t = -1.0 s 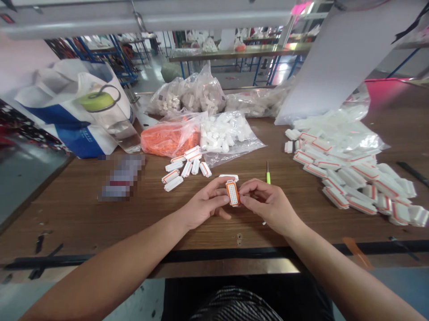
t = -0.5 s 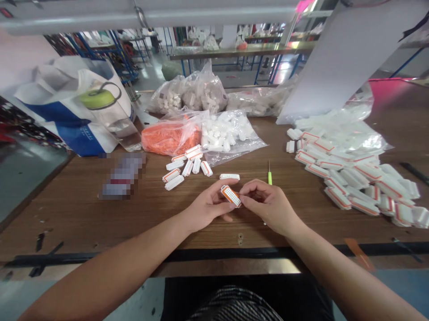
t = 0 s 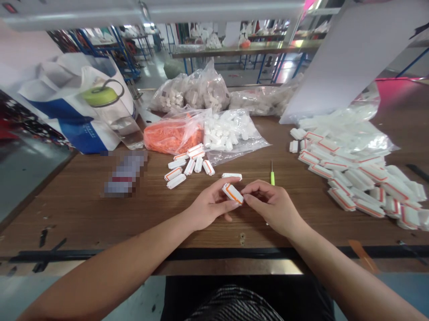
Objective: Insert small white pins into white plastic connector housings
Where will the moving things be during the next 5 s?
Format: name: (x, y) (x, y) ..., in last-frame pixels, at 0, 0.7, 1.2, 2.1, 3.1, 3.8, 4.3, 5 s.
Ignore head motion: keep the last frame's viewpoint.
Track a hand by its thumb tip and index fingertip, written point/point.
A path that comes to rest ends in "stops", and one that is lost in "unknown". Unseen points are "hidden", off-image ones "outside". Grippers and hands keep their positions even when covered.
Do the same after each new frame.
white connector housing with orange trim: (233, 193) (231, 193) (231, 196) (226, 188) (229, 190) (230, 190) (229, 189) (233, 201)
left hand: (241, 205)/(241, 180) (236, 203)/(239, 192) (238, 207)/(241, 197) (236, 194)/(233, 185) (234, 199)/(237, 179) (239, 198)/(234, 185) (236, 196)/(235, 181) (234, 208)/(247, 186)
right hand: (244, 195)/(242, 197) (240, 201)/(232, 199) (240, 203)/(231, 203) (241, 201)/(235, 202) (242, 201)/(235, 200) (240, 200)/(244, 198) (242, 196)/(242, 195) (239, 200)/(234, 202)

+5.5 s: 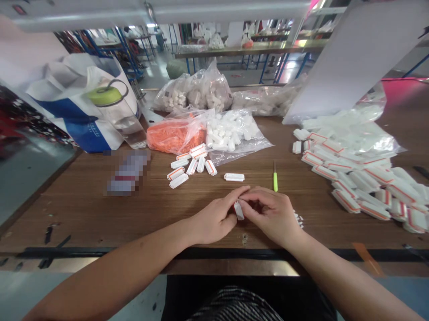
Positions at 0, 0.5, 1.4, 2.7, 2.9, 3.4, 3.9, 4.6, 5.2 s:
white connector housing with orange trim: (239, 210) (236, 207) (232, 198) (232, 193) stops
green-handled awl: (275, 177) (275, 177) (275, 177) (275, 177) (273, 183) (274, 183) (268, 187) (264, 191) (263, 191)
left hand: (234, 217)/(250, 186) (237, 215)/(248, 186) (239, 206)/(242, 184) (235, 199)/(238, 184) (234, 196)/(237, 181) (232, 194)/(238, 180) (232, 197)/(239, 182) (233, 198)/(240, 182) (236, 205)/(239, 181)
right hand: (240, 201)/(237, 205) (238, 203)/(237, 203) (239, 204)/(235, 197) (285, 174)/(272, 175) (279, 177)/(274, 181) (273, 169)/(268, 180) (261, 175)/(257, 190) (259, 180)/(255, 195) (261, 180)/(256, 194)

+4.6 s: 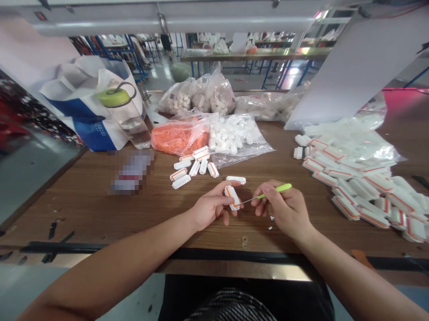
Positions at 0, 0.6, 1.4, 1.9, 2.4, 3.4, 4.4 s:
white connector housing with orange trim: (232, 198) (233, 197) (232, 198) (234, 200) (237, 208) (239, 210) (236, 197)
green-handled awl: (268, 193) (268, 194) (268, 191) (270, 192) (275, 191) (269, 193) (270, 228)
left hand: (235, 200)/(242, 185) (238, 207)/(242, 184) (236, 213)/(243, 186) (238, 217)/(246, 191) (240, 224)/(251, 197) (239, 226)/(253, 198) (246, 211)/(244, 184)
right hand: (262, 183)/(257, 198) (263, 183)/(258, 197) (262, 182)/(258, 195) (263, 182)/(259, 196) (273, 179)/(265, 192) (265, 184)/(254, 195) (254, 213)/(246, 218)

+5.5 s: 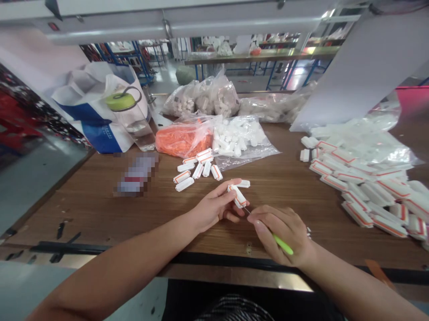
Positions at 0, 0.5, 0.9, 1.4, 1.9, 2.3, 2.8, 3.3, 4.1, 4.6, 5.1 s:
white connector housing with orange trim: (237, 196) (236, 194) (237, 194) (239, 194) (240, 197) (237, 194) (234, 196) (236, 203) (243, 212) (241, 204) (233, 194)
green-handled awl: (276, 239) (280, 230) (283, 227) (287, 230) (285, 230) (291, 231) (294, 227) (289, 217) (292, 208) (306, 205) (357, 157)
left hand: (238, 191)/(243, 181) (237, 190)/(240, 177) (239, 193)/(242, 177) (239, 199)/(242, 175) (241, 203)/(246, 179) (239, 199)/(245, 180) (237, 208)/(245, 183) (238, 218)/(249, 191) (243, 228)/(255, 198) (244, 217)/(249, 190) (242, 197)/(241, 184)
right hand: (261, 221)/(251, 226) (264, 216)/(254, 222) (267, 214)/(256, 218) (269, 215)/(256, 220) (268, 215)/(254, 218) (272, 215)/(260, 221) (276, 211)/(265, 222) (274, 202)/(265, 219) (283, 192)/(271, 208) (298, 186)/(280, 201) (362, 147)/(346, 153)

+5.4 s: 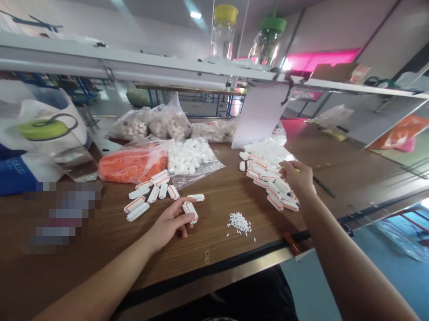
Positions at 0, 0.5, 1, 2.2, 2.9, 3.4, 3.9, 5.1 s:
white connector housing with orange trim: (190, 212) (191, 215) (149, 187) hidden hidden hidden hidden hidden
green-handled awl: (294, 169) (245, 188) stops
plain white connector housing: hidden hidden hidden hidden (206, 226) (209, 224) (200, 219) (200, 219)
left hand: (196, 213)/(196, 202) (199, 219)/(196, 209) (158, 188)/(155, 187) unknown
right hand: (282, 162)/(278, 167) (241, 187)/(238, 186) (246, 180)/(247, 184) (247, 177)/(249, 184) (247, 179)/(249, 186) (246, 179)/(248, 186) (246, 180)/(248, 186) (245, 182)/(243, 184)

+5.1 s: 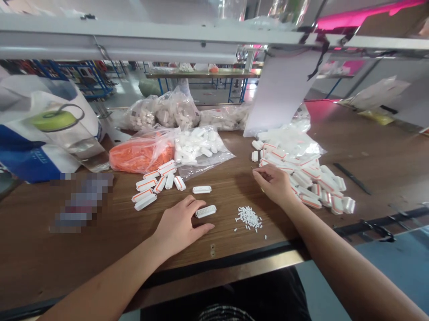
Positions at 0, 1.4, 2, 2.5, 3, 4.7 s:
right hand: (256, 173)/(254, 176) (269, 212)/(263, 216) (267, 214)/(268, 225) (265, 212)/(263, 218) (263, 200)/(264, 208) unknown

